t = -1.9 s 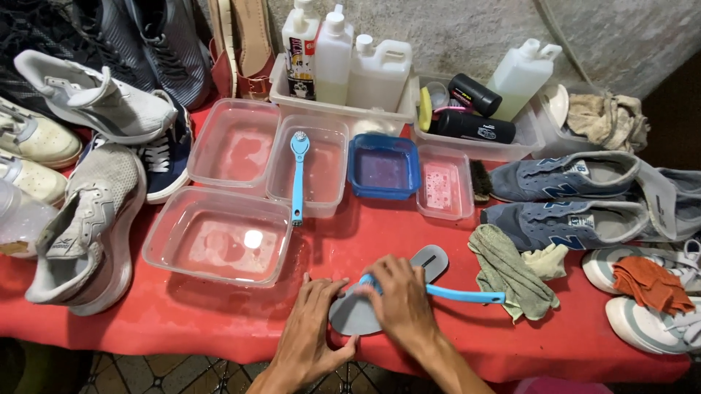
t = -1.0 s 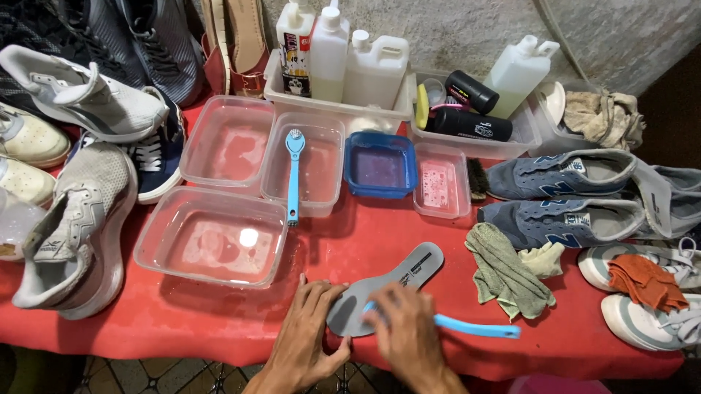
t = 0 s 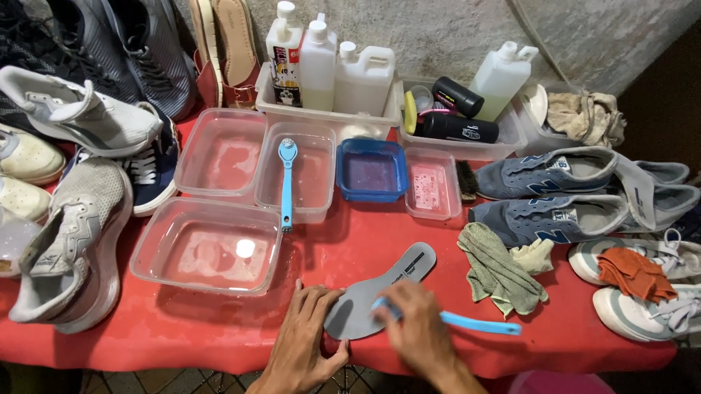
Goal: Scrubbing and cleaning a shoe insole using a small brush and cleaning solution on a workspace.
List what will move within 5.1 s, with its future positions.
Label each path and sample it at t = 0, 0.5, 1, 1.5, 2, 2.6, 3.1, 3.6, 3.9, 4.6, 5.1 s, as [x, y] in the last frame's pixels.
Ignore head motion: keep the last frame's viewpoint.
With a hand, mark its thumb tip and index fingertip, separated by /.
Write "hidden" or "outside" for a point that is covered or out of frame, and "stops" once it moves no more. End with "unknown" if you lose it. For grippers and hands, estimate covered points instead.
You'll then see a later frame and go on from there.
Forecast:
gray shoe insole: [378, 291] [377, 291] [375, 293] [375, 292] [379, 287] [376, 291] [401, 280] [368, 286] [361, 283] stops
light blue scrub brush: [447, 317] [431, 312] [445, 293] [444, 285] [428, 301] [451, 286] [525, 290] [577, 319] [538, 324] [535, 316] [535, 316]
orange cloth: [635, 274] [635, 274] [635, 274] [635, 274] [635, 274] [635, 274] [635, 274] [635, 274] [635, 274] [622, 265] [452, 333]
left hand: [344, 342]/[345, 293] [346, 343]/[345, 293] [346, 343]/[344, 293] [345, 342]/[342, 291] [347, 341]/[340, 290] [347, 341]/[343, 292] [402, 308]/[391, 272] [391, 298]/[405, 259] [384, 304]/[395, 271] [366, 347]/[373, 324] [403, 358]/[400, 305]
right hand: [377, 310]/[377, 304] [352, 322]/[364, 309] [366, 290]/[377, 280] [372, 274]/[374, 273] [353, 312]/[361, 306] [377, 288]/[385, 280] [467, 260]/[471, 258] [512, 301]/[516, 298] [477, 315]/[484, 309] [610, 276]/[653, 252] [472, 328]/[473, 313]

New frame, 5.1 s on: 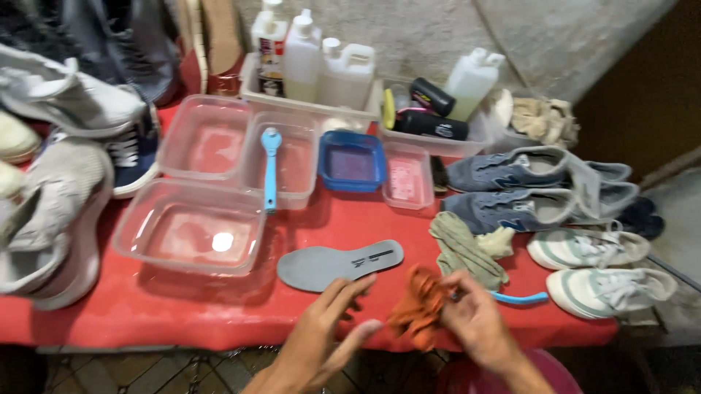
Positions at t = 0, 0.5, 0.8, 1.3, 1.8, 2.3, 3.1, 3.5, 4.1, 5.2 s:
orange cloth: [422, 306] [372, 321] [389, 253] [367, 253] [346, 271] [362, 259] [392, 248] [382, 265] [391, 247] [396, 255]
left hand: [377, 325]/[375, 279] [346, 326]/[363, 299] [336, 281]/[332, 258] [338, 293]/[326, 258] [330, 285]/[325, 267] [329, 290]/[325, 268] [329, 289]/[325, 269] [309, 281]/[324, 271] [334, 289]/[325, 269] [330, 293]/[323, 267]
right hand: [439, 302]/[440, 290] [371, 309]/[364, 301] [384, 251]/[377, 247] [380, 255]/[361, 253] [362, 272]/[348, 262] [389, 277]/[355, 260] [411, 254]/[396, 239] [404, 272]/[388, 262] [399, 254]/[393, 252] [392, 256]/[398, 254]

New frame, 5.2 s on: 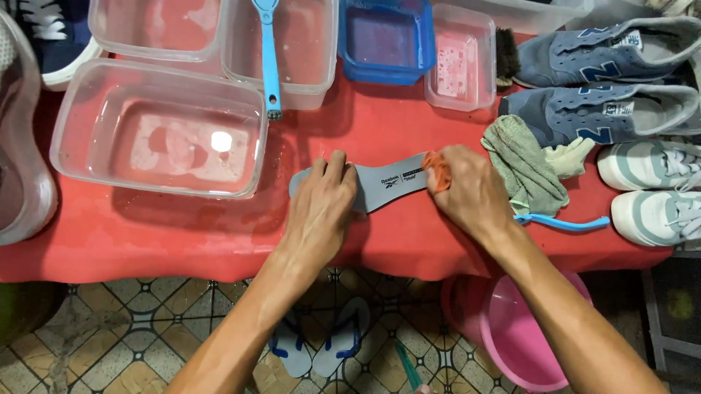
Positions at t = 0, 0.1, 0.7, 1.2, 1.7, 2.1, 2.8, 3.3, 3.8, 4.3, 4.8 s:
gray shoe insole: [369, 186] [369, 187] [369, 186] [367, 186] [368, 186] [364, 185] [361, 187] [373, 185] [362, 180] [429, 156] [375, 217]
orange cloth: [437, 172] [428, 180] [403, 191] [385, 186] [374, 182] [359, 195] [412, 169] [491, 211] [505, 238] [533, 234] [499, 211]
left hand: [352, 215]/[345, 185] [352, 217]/[345, 184] [353, 215]/[346, 184] [351, 214]/[344, 188] [331, 221]/[327, 161] [325, 218]/[323, 158] [325, 225]/[332, 176] [349, 224]/[356, 187] [402, 192]/[409, 146] [437, 143]/[448, 112] [334, 266]/[313, 217]
right hand: [432, 172]/[439, 170] [421, 180]/[425, 181] [399, 188]/[402, 190] [393, 192]/[383, 186] [381, 185]/[371, 183] [357, 192]/[352, 194] [404, 171]/[408, 166] [479, 197]/[482, 191] [515, 232]/[518, 212] [561, 219]/[535, 201] [489, 211]/[490, 200]

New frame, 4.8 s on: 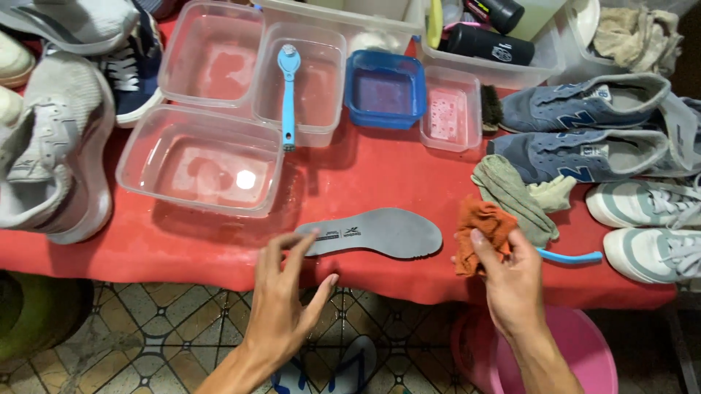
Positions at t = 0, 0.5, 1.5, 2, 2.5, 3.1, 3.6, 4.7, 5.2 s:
light blue scrub brush: [553, 257] [553, 257] [553, 257] [553, 257] [553, 257] [553, 257] [553, 257] [553, 264] [416, 163]
orange cloth: [483, 234] [412, 223] [360, 231] [386, 230] [427, 225] [415, 237] [522, 221] [657, 214] [657, 214]
left hand: [332, 276]/[316, 230] [331, 258]/[331, 214] [346, 254]/[337, 227] [346, 256]/[337, 229] [344, 254]/[336, 228] [345, 255]/[336, 227] [341, 262]/[333, 231] [401, 257]/[406, 229] [356, 257]/[343, 228]
right hand: [474, 234]/[476, 225] [425, 240]/[414, 213] [379, 250]/[355, 228] [401, 250]/[384, 227] [434, 236]/[429, 223] [426, 251]/[414, 230] [512, 224]/[511, 216] [559, 271]/[562, 264] [434, 181]/[430, 161]

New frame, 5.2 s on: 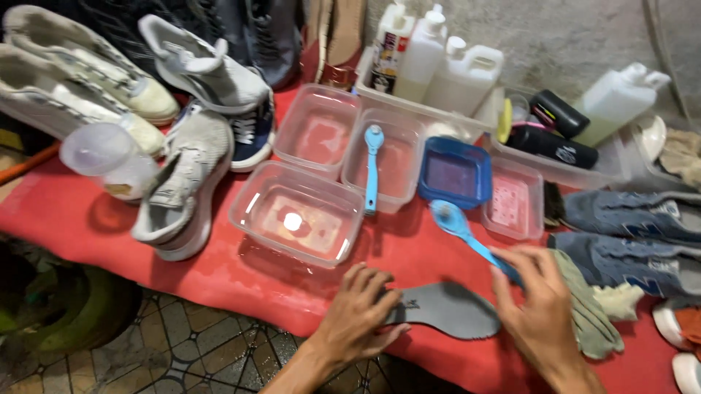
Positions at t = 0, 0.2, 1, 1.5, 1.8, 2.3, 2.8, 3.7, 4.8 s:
gray shoe insole: [436, 309] [425, 307] [419, 306] [438, 299] [436, 299] [440, 296] [441, 300] [441, 298] [412, 309]
light blue scrub brush: [482, 250] [394, 177] [374, 151] [479, 316] [489, 315] [417, 339] [461, 329] [482, 327] [335, 128]
left hand: [408, 326]/[399, 295] [374, 330]/[369, 289] [363, 326]/[362, 283] [396, 340]/[385, 300] [392, 340]/[381, 304] [393, 343]/[382, 299] [380, 342]/[380, 296] [389, 338]/[383, 295] [387, 342]/[380, 312]
right hand: [495, 268]/[493, 249] [421, 196]/[408, 182] [402, 168]/[392, 162] [499, 349]/[475, 308] [499, 338]/[489, 311] [432, 373]/[412, 348] [472, 353]/[455, 334] [486, 352]/[474, 334] [361, 141]/[360, 138]

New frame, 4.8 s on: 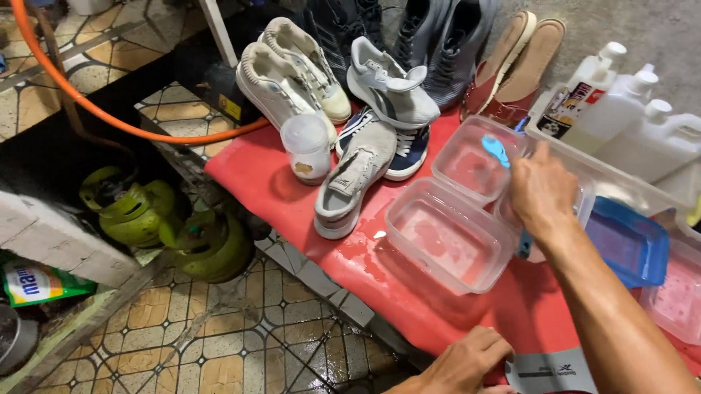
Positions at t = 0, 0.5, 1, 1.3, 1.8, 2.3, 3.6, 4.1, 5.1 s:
gray shoe insole: [553, 371] [586, 372] [585, 372] [586, 372] [594, 373] [604, 373] [561, 363] [585, 364] [585, 364]
light blue scrub brush: [507, 164] [561, 222] outside [600, 389] outside outside outside outside outside
left hand: [518, 393]/[508, 359] [519, 390]/[505, 363] [514, 391]/[511, 352] [511, 390]/[509, 345] [513, 389]/[516, 341] outside/[527, 344] [469, 374]/[490, 338] [507, 384]/[522, 352] [505, 383]/[523, 350]
right hand: [528, 182]/[526, 179] [581, 239]/[569, 229] outside outside/[593, 387] outside outside outside outside outside

